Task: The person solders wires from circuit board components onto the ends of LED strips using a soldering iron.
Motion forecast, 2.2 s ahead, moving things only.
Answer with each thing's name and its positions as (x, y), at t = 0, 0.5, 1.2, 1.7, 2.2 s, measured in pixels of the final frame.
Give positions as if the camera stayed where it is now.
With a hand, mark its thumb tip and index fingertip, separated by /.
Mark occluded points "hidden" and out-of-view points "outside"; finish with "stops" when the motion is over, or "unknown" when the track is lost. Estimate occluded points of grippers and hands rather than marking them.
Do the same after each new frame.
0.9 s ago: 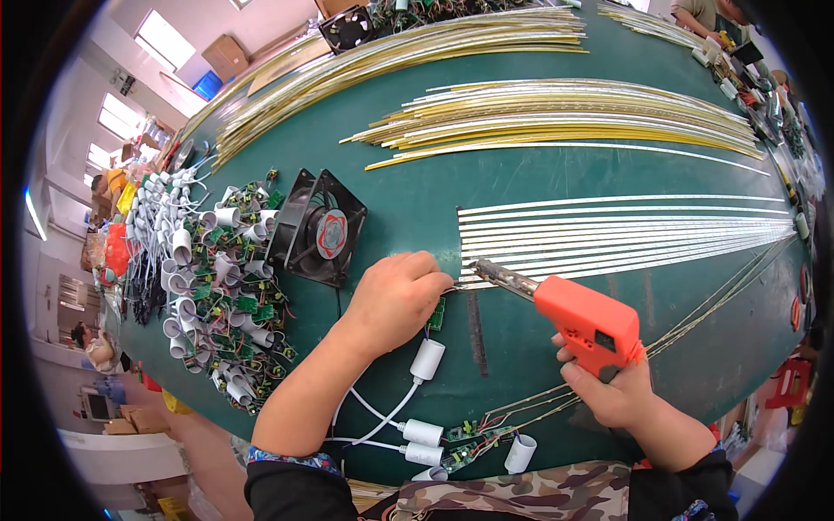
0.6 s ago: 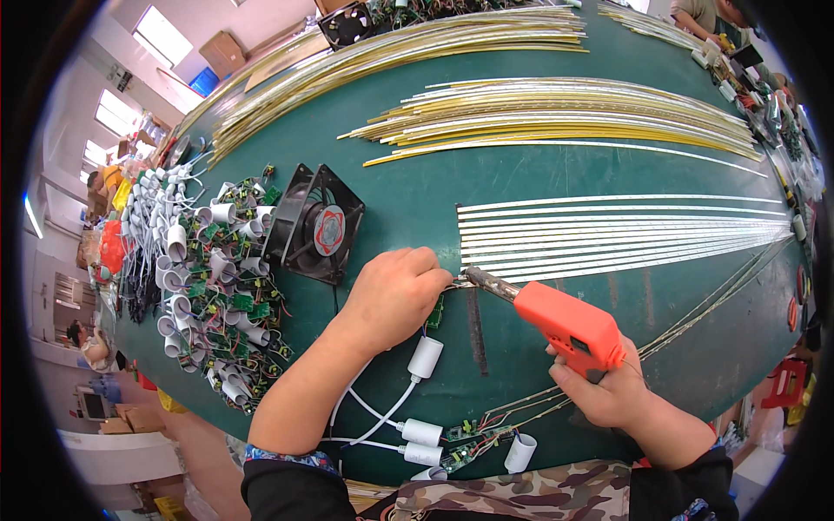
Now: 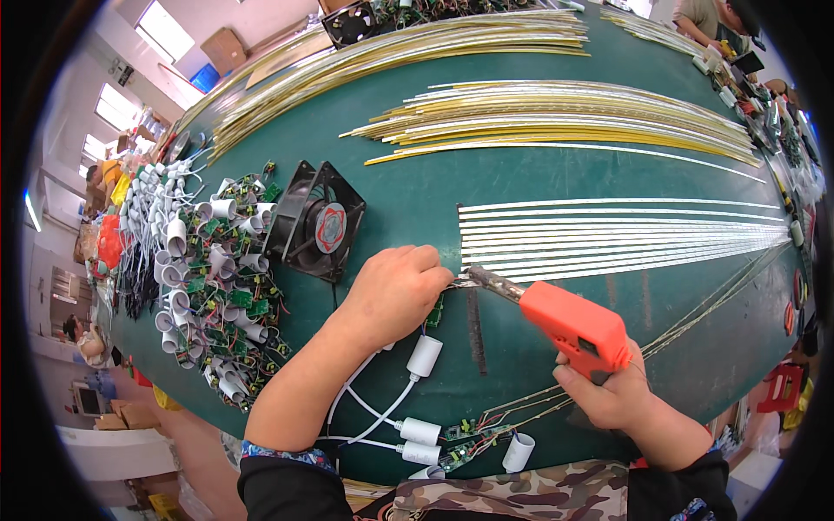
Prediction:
orange soldering gun: (572, 320) (582, 319) (584, 317) (586, 316) (590, 309)
left hand: (435, 286)/(440, 281) (435, 286)/(440, 282) (435, 287)/(438, 283) (435, 287)/(436, 281) (428, 280)/(424, 272)
right hand: (557, 375)/(563, 331) (564, 375)/(572, 336) (567, 376)/(575, 332) (568, 372)/(576, 331) (572, 368)/(581, 320)

